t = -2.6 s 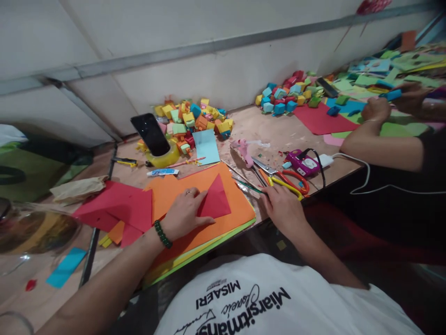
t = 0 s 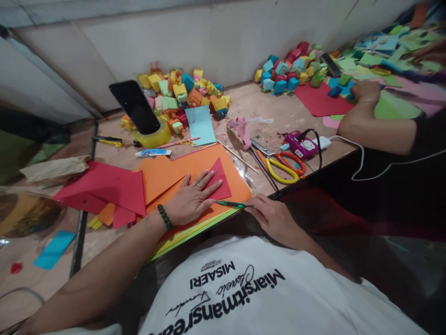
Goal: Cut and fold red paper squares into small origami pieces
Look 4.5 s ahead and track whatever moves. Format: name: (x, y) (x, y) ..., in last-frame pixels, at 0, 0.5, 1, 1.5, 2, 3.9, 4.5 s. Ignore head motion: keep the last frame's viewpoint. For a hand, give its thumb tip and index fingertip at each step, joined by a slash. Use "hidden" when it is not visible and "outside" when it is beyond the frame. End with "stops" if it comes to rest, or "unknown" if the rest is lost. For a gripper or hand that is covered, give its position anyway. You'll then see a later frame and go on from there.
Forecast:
folded red paper triangle: (218, 182) (217, 183) (216, 185) (215, 186) (215, 185) (206, 193) (207, 200)
green utility knife: (233, 204) (226, 207) (224, 208) (214, 210) (213, 209) (245, 179) (245, 179)
left hand: (215, 198)/(222, 182) (208, 192)/(216, 179) unknown
right hand: (247, 206)/(243, 206) (243, 210)/(240, 209) (238, 212)/(237, 212) (225, 214)/(226, 213) (224, 214)/(223, 212) (214, 205)/(214, 208) (216, 219)/(210, 222)

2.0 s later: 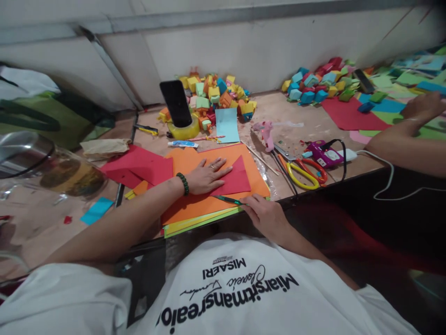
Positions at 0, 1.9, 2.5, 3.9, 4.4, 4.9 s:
folded red paper triangle: (235, 180) (228, 184) (228, 190) (225, 193) (226, 194) (221, 200)
green utility knife: (231, 200) (267, 176) stops
left hand: (223, 180)/(231, 167) (208, 188)/(203, 167) (223, 195)/(215, 188) (214, 196)/(215, 183) (213, 197)/(215, 181) (208, 206)/(208, 210)
right hand: (242, 205)/(240, 205) (234, 196)/(233, 199) (236, 208)/(229, 210) unknown

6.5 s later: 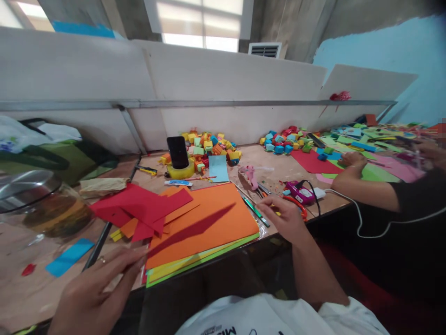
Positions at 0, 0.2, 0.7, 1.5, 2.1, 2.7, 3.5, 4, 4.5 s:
folded red paper triangle: (194, 230) (198, 208) (213, 215) (213, 225) (206, 218) (212, 231) (203, 227) (199, 223) (198, 223)
left hand: (145, 262)/(150, 251) (164, 251)/(164, 249) (201, 243)/(185, 210) (208, 237)/(201, 215) (205, 235)/(204, 227) (197, 203)/(205, 210) (193, 198)/(202, 204) (202, 211)/(202, 210) (205, 225)/(212, 214)
right hand: (255, 210)/(252, 208) (231, 228)/(224, 200) (213, 221)/(217, 198) (216, 237)/(218, 196) (222, 234)/(203, 231) (217, 246)/(208, 248) (212, 243)/(207, 243) (213, 231)/(207, 229) (206, 220)/(214, 221)

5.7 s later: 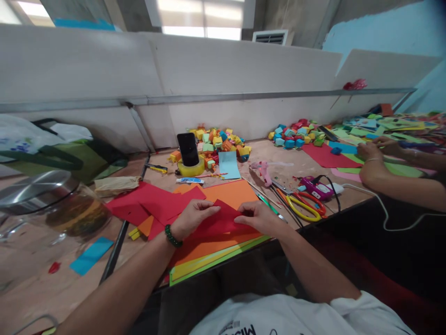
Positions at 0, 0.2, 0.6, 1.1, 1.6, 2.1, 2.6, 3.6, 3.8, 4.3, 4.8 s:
folded red paper triangle: (220, 220) (220, 220) (220, 224) (219, 227) (219, 224) (218, 210) (220, 205) (219, 201) (219, 199) (220, 204) (220, 206)
left hand: (223, 208)/(219, 216) (223, 208)/(220, 214) (225, 211)/(221, 214) (224, 210)/(221, 215) (223, 205)/(217, 212) (211, 195)/(208, 200) (208, 193)/(205, 197) (213, 196)/(214, 192) (225, 211)/(222, 201) (229, 217)/(225, 212) (227, 218)/(224, 212)
right hand: (234, 219)/(239, 221) (231, 220)/(232, 217) (226, 212)/(231, 219) (226, 213)/(230, 221) (229, 215)/(238, 221) (245, 198)/(250, 202) (213, 212)/(215, 198) (222, 206)/(232, 192) (221, 208)/(233, 193) (226, 211)/(235, 193) (241, 205)/(245, 186)

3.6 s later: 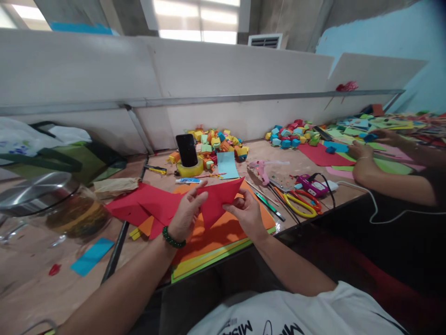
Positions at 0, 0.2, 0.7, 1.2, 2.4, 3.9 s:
folded red paper triangle: (218, 199) (219, 197) (219, 201) (220, 204) (223, 213) (229, 214)
left hand: (213, 194)/(213, 190) (224, 208)/(222, 199) (228, 214)/(224, 209) (226, 216)/(223, 210) (221, 202)/(213, 211) (238, 254)/(230, 236)
right hand: (222, 204)/(231, 191) (221, 206)/(232, 192) (226, 208)/(234, 191) (239, 202)/(243, 184) (238, 207)/(241, 200) (237, 227)/(235, 231)

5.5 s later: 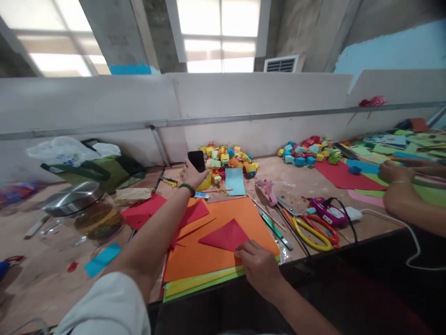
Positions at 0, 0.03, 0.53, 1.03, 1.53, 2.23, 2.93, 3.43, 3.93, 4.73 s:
folded red paper triangle: (228, 236) (227, 237) (228, 237) (230, 237) (231, 236) (231, 239) (230, 236) (229, 233) (232, 227) (226, 228)
right hand: (243, 254)/(236, 262) (244, 254)/(236, 262) (242, 253)/(236, 259) (244, 254)/(236, 259) (244, 252)/(234, 257) (247, 257)/(232, 259) (248, 254)/(236, 255) (248, 243)/(241, 228) (249, 231)/(240, 236) (250, 238)/(238, 239)

